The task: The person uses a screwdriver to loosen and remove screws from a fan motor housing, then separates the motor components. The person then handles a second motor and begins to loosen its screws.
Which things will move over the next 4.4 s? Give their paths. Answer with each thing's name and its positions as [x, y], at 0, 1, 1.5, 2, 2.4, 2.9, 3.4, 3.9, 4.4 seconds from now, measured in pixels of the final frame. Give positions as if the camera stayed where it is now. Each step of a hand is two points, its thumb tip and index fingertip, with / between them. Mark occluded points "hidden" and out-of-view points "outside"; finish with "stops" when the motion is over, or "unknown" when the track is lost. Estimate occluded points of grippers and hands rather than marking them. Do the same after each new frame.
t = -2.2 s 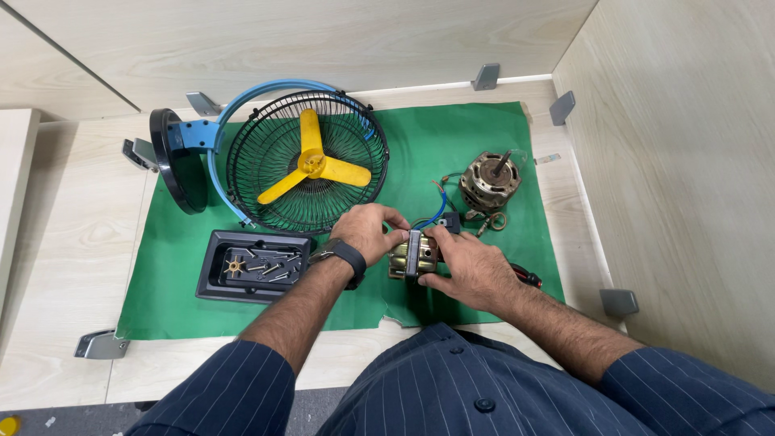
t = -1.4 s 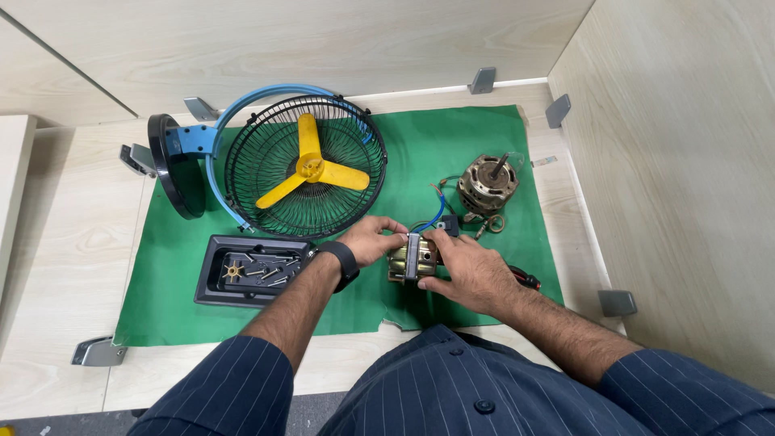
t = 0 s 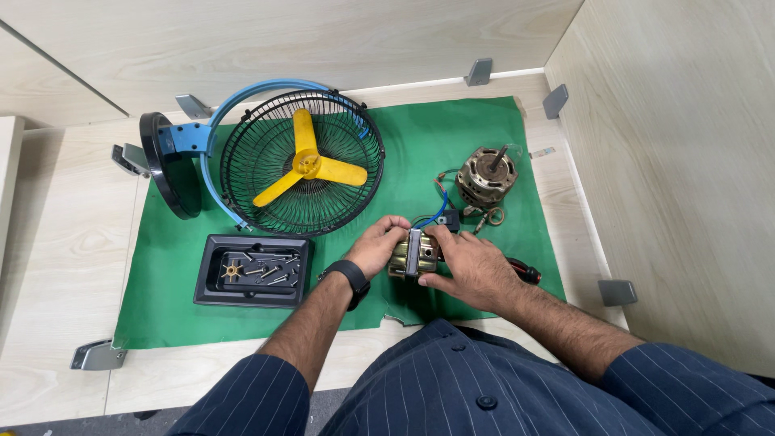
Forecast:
left hand: [405, 231]/[411, 231] [405, 230]/[407, 229] [403, 228]/[409, 229] [402, 226]/[409, 227] [403, 223]/[407, 225] [403, 224]/[406, 223] [413, 263]/[406, 230] [407, 284]/[407, 230] [408, 291]/[403, 227]

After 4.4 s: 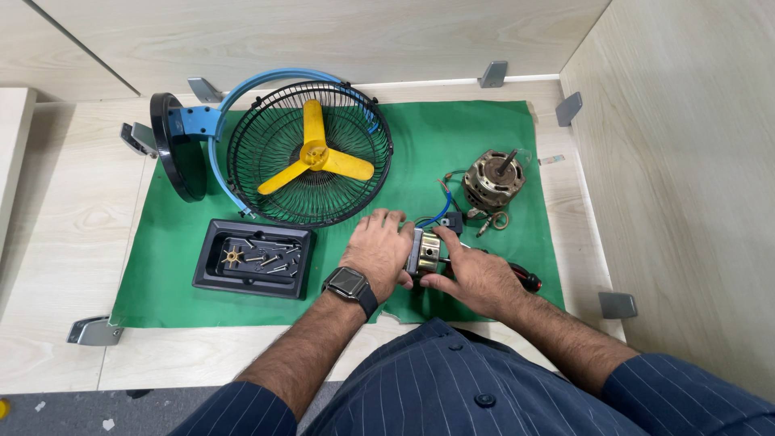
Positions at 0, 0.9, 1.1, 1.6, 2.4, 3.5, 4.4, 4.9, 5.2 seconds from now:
shiny brass motor with blue wire: [418, 252] [417, 250] [416, 251] [417, 252] [417, 263] [420, 273] [421, 261] [419, 261] [425, 252]
left hand: [407, 288]/[407, 225] [408, 289]/[407, 225] [406, 290]/[406, 226] [406, 289]/[407, 228] [407, 302]/[412, 234] [427, 305]/[401, 248] [414, 295]/[420, 228] [411, 293]/[415, 222] [408, 266]/[398, 216]
right hand: [424, 284]/[440, 229] [423, 281]/[441, 228] [423, 282]/[440, 229] [423, 283]/[442, 230] [423, 295]/[438, 232] [422, 311]/[422, 245] [428, 299]/[439, 232] [425, 301]/[438, 228] [420, 283]/[451, 236]

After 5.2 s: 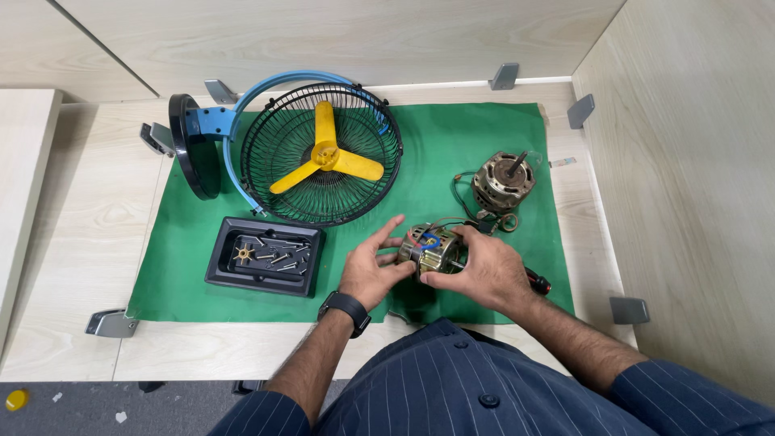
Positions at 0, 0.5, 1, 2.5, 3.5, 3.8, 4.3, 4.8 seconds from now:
shiny brass motor with blue wire: [431, 252] [418, 250] [415, 250] [409, 247] stops
left hand: [414, 266]/[404, 216] [391, 250]/[392, 232] [393, 264]/[389, 226] [422, 277]/[396, 219] [424, 279]/[400, 224] stops
right hand: [426, 284]/[457, 236] [433, 277]/[441, 235] [420, 264]/[435, 232] [410, 245]/[438, 230] [421, 249]/[428, 238] [414, 262]/[431, 238] [436, 248]/[434, 235] [416, 271]/[411, 242]

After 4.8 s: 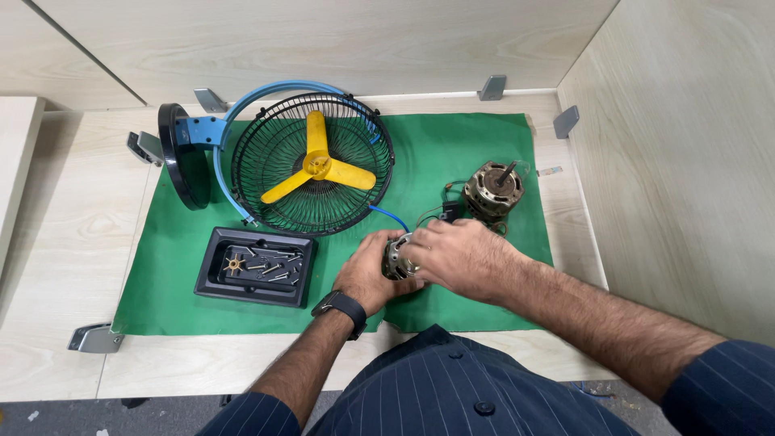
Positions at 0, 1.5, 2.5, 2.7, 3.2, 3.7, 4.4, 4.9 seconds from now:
right hand: [416, 280]/[411, 251] [432, 263]/[428, 251] [440, 270]/[429, 261] [413, 280]/[415, 249] [413, 261]/[438, 261] [409, 264]/[442, 254] [408, 267]/[417, 243] [437, 267]/[438, 257]

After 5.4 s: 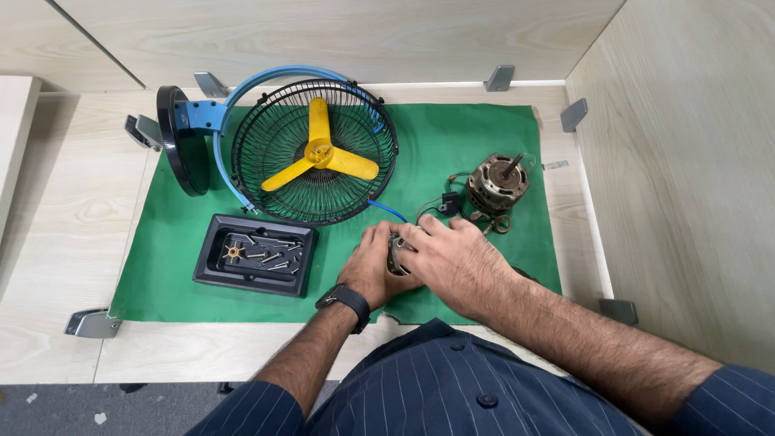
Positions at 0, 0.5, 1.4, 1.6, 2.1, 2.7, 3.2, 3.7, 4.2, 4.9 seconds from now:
shiny brass motor with blue wire: [404, 253] [410, 251] [409, 252] [400, 252] [408, 251] [404, 247] [403, 244] [398, 248] [379, 241] [352, 245]
left hand: [425, 281]/[400, 229] [427, 284]/[399, 230] [424, 285]/[398, 231] [416, 283]/[401, 230] [428, 285]/[397, 230] [427, 279]/[392, 236] [423, 280]/[404, 234] [415, 283]/[401, 236] [393, 271]/[358, 215] [361, 277]/[331, 221]
right hand: [428, 274]/[414, 254] [422, 249]/[451, 255] [438, 263]/[445, 260] [412, 286]/[391, 276] [416, 253]/[429, 253] [414, 251]/[428, 252] [415, 256]/[424, 243] [411, 265]/[421, 252] [406, 261]/[415, 249] [403, 266]/[404, 248]

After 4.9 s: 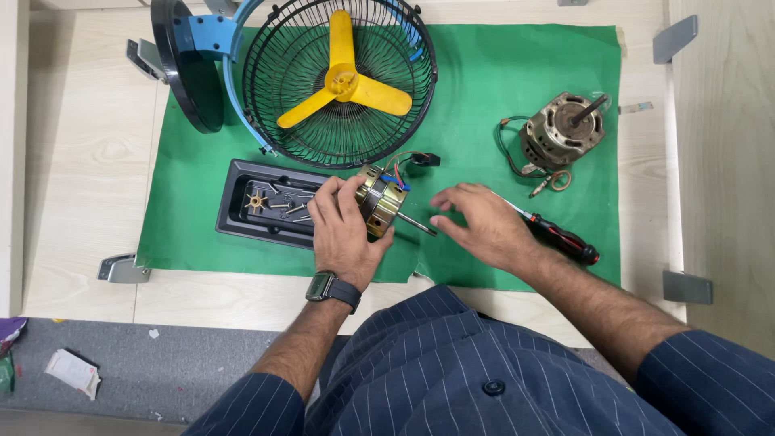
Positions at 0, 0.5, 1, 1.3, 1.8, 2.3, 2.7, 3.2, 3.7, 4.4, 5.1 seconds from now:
shiny brass motor with blue wire: [380, 202] [382, 203] [373, 207] [372, 208] [372, 207] [438, 172] [471, 128] [480, 137] [466, 132] [466, 132] hidden
tarnished old fan motor: [562, 131] [562, 131] [562, 131] [551, 129] [550, 131] [573, 126] [614, 112] [576, 145] [524, 151] [506, 123] [502, 148]
red and black screwdriver: [541, 225] [541, 216] [616, 97] [595, 108] [589, 111] [635, 131] [652, 155] [618, 188] [568, 200] [567, 183] [568, 169]
left hand: [390, 233]/[357, 175] [398, 250]/[364, 169] [394, 244]/[348, 184] [388, 244]/[347, 179] [401, 231]/[334, 177] [452, 200]/[402, 142] [477, 163]/[435, 97] [460, 174]/[451, 106] [538, 205]/[510, 95] [505, 137]/[481, 73] [494, 133]/[478, 104]
right hand: [435, 224]/[438, 203] [535, 233]/[543, 213] [561, 125]/[618, 119] [532, 151]/[594, 116] [532, 159]/[576, 113] [575, 128]/[588, 129] [652, 107]/[608, 117] [615, 137]/[575, 146] [569, 140]/[528, 154] [591, 120]/[512, 143] [575, 158]/[521, 146]

